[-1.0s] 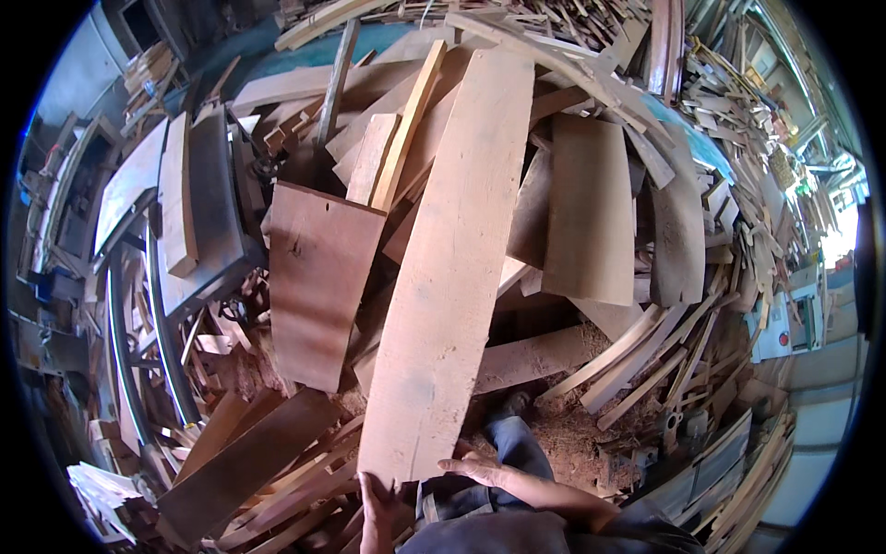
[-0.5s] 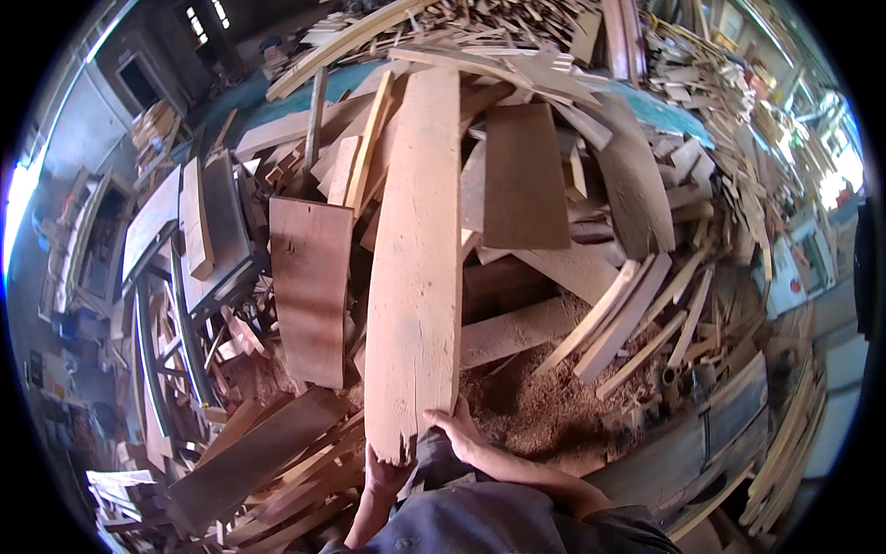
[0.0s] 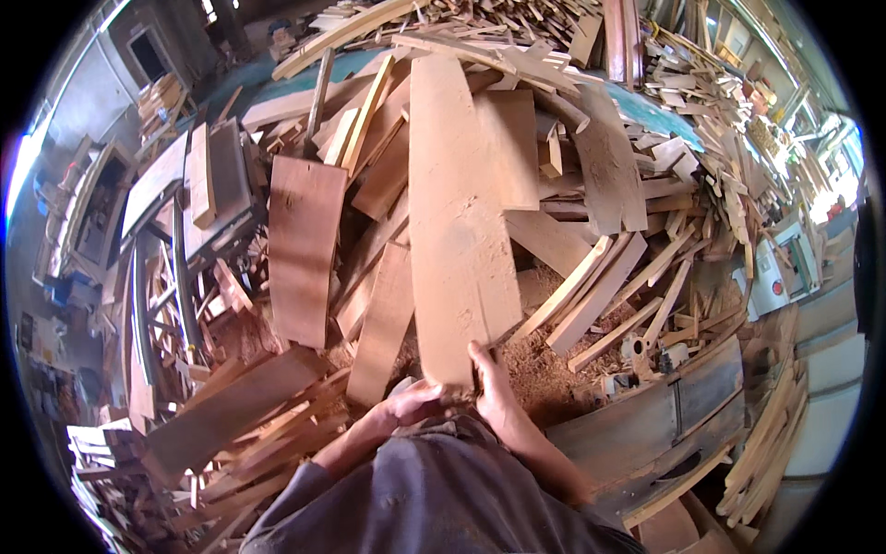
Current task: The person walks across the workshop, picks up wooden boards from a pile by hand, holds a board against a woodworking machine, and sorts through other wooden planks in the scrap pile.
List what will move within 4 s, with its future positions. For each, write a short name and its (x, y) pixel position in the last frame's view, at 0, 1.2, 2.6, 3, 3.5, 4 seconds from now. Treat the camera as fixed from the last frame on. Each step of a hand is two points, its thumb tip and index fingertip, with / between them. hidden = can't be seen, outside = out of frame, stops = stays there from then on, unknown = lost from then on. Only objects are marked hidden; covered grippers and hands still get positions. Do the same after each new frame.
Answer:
long wide pale wooden plank: (457, 215) (469, 208) (475, 232) (498, 233) (507, 236) (520, 251)
left hand: (440, 384)/(465, 378) (476, 267)/(463, 255) (474, 329)/(473, 332) (502, 315)/(510, 325) (515, 305)/(520, 316) (517, 298)/(521, 309)
right hand: (474, 344)/(475, 340) (519, 372)/(499, 363) (515, 375)/(500, 374) (545, 362)/(539, 365) (520, 412)/(514, 410) (479, 447)/(473, 444)

